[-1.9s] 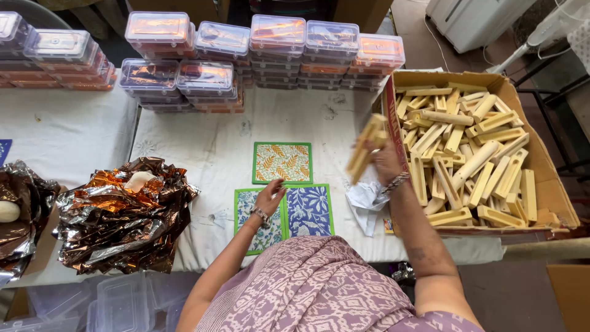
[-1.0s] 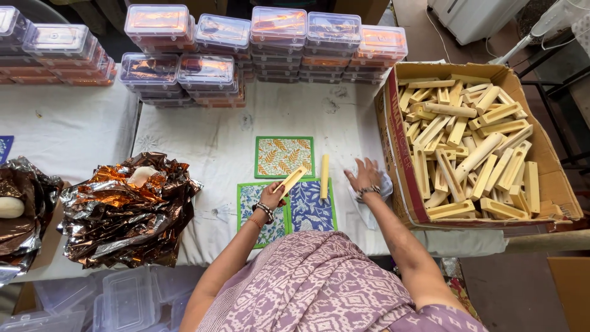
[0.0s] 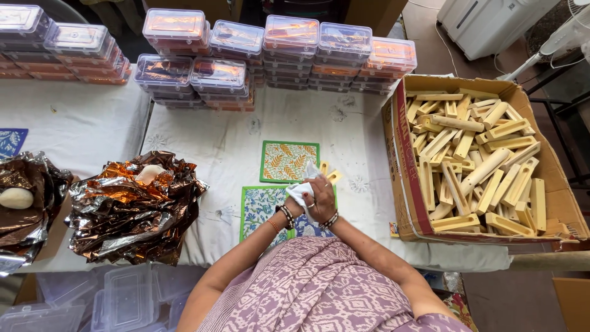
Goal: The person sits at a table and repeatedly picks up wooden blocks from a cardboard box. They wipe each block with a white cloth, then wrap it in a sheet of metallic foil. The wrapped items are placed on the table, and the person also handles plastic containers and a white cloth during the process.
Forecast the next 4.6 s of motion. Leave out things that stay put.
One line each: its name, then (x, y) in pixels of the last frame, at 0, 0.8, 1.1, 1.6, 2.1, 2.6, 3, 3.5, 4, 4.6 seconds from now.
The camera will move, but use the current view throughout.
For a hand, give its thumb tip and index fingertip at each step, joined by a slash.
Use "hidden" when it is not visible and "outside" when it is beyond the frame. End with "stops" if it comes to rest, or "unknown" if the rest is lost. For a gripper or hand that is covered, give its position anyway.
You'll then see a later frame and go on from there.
grooved wooden block: (324, 183) (288, 175) (294, 170) (278, 166) (278, 181) stops
grooved wooden block: (323, 172) (323, 172) (323, 172) (323, 172) (314, 170) (305, 182) (311, 195) (312, 171) (304, 176) (297, 181)
white cloth: (304, 186) (318, 173) (306, 183) (320, 174) (313, 184) (341, 166) (320, 174) (324, 169) (306, 189) (320, 165)
left hand: (315, 196)/(316, 193) (298, 171)/(295, 168) (299, 168)/(299, 168) (257, 166)/(257, 168) (277, 190)/(269, 179) (297, 191)/(295, 199) (309, 191)/(312, 191) (313, 188)/(308, 175) (303, 199)/(299, 188) (292, 180)/(287, 186)
right hand: (303, 191)/(305, 184) (315, 170)/(314, 167) (298, 186)/(297, 185) (314, 184)/(323, 179) (323, 196)/(322, 179) (328, 176)/(337, 170) (311, 181)/(314, 171) (321, 170)/(311, 173) (310, 206)/(307, 189) (326, 179)/(334, 165)

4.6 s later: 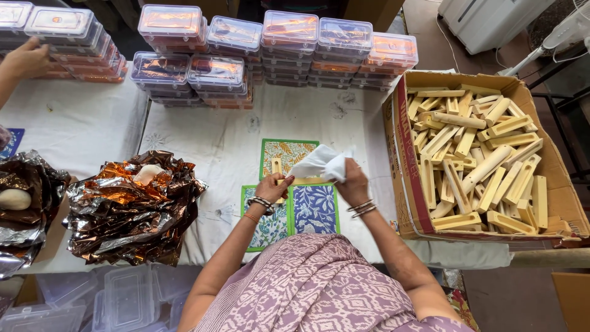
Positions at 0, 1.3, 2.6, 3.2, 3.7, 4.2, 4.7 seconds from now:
grooved wooden block: (277, 173) (277, 173) (277, 173) (277, 173) (292, 182) (315, 195) (312, 193)
grooved wooden block: (300, 181) (313, 198) stops
white cloth: (323, 164) (354, 178) (315, 189) (341, 200) (343, 175) (324, 180) (347, 191)
left hand: (294, 178)/(289, 184) (295, 197)/(288, 191) (314, 188)/(311, 180) (289, 205)/(280, 177) (283, 181)/(289, 185) (315, 188)/(312, 197) (310, 212)/(298, 197)
right hand: (328, 177)/(336, 164) (333, 207)/(341, 184) (312, 182)/(310, 164) (330, 207)/(335, 187) (341, 178)/(340, 169) (326, 175)/(325, 172) (340, 196)/(347, 182)

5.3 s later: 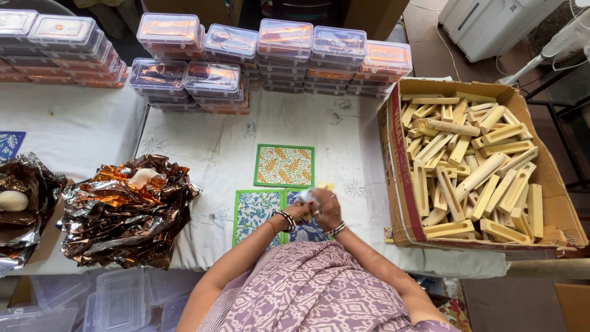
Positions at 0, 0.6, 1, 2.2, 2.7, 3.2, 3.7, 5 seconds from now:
grooved wooden block: (318, 192) (334, 199) (331, 199) (272, 182) stops
grooved wooden block: (324, 191) (340, 200) (337, 199) (276, 187) stops
white cloth: (308, 196) (326, 206) (340, 214) (355, 215) (354, 213) (350, 214) stops
left hand: (314, 205)/(313, 208) (339, 220)/(331, 211) (339, 224)/(328, 211) (268, 200)/(260, 193) (257, 201)/(252, 196) (187, 182)/(179, 177) (210, 187)/(206, 179) (203, 212)/(184, 199)
right hand: (312, 197)/(317, 188) (347, 190)/(337, 196) (331, 192)/(326, 193) (355, 200)/(353, 201) (354, 199)/(353, 200) (350, 199)/(348, 201) stops

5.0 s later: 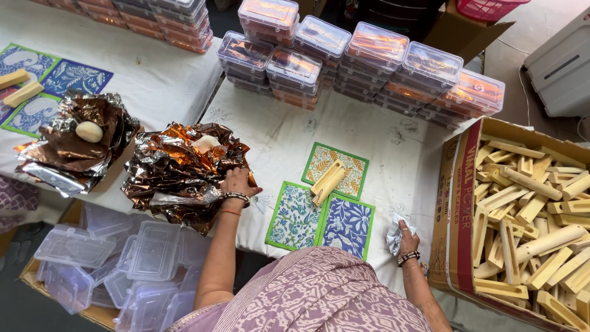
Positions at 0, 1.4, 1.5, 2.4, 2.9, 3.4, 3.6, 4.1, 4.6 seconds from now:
metallic foil sheet: hidden hidden hidden (179, 142) (181, 138) (190, 138) (192, 129) (300, 137) (294, 164)
left hand: (261, 191)/(246, 173) (209, 167)/(197, 153) (202, 168)/(188, 154) (182, 151)/(157, 138) (179, 144)/(177, 145) (189, 140)/(187, 143) (202, 138)/(201, 141) (316, 181)/(316, 179) (327, 206)/(323, 179)

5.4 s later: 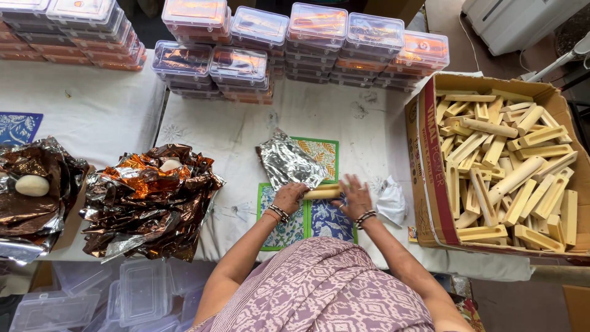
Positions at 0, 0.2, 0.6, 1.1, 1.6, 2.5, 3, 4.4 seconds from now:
grooved wooden block: (322, 189) (316, 195) (329, 194) (364, 173) (314, 184) (354, 169) (312, 165) (333, 170)
grooved wooden block: (322, 195) (316, 200) (326, 198) (360, 176) (312, 188) (350, 172) (309, 169) (329, 175)
metallic foil sheet: (290, 162) (290, 162) (266, 148) (314, 171) (312, 177) (318, 161) (320, 169) (319, 170)
left hand: (298, 198)/(307, 189) (297, 200)/(306, 187) (276, 166)/(279, 161) (313, 203)/(315, 203) (308, 232)/(310, 218) (305, 172)/(302, 147) (310, 203)/(310, 182) (306, 200)/(309, 183)
right hand: (334, 200)/(343, 177) (325, 210)/(328, 188) (337, 211)/(341, 194) (361, 188)/(374, 180) (319, 197)/(327, 183) (354, 184)/(368, 179) (326, 176)/(332, 169) (344, 181)/(346, 175)

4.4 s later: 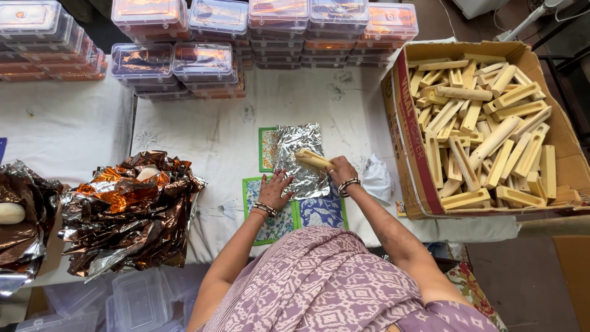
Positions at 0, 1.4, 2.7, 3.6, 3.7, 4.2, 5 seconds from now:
grooved wooden block: (315, 159) (310, 159) (299, 170) (282, 191) stops
grooved wooden block: (313, 163) (308, 164) (314, 163) (366, 122) (406, 108) (484, 117) (500, 130)
left hand: (292, 192)/(292, 175) (296, 163)/(290, 152) (299, 165)/(298, 159) (282, 177)/(285, 176) stops
right hand: (328, 167)/(329, 161) (318, 173)/(316, 161) (308, 178)/(308, 165) (372, 143)/(374, 132) (409, 130)/(412, 122) (482, 131)/(485, 125) (495, 148)/(502, 144)

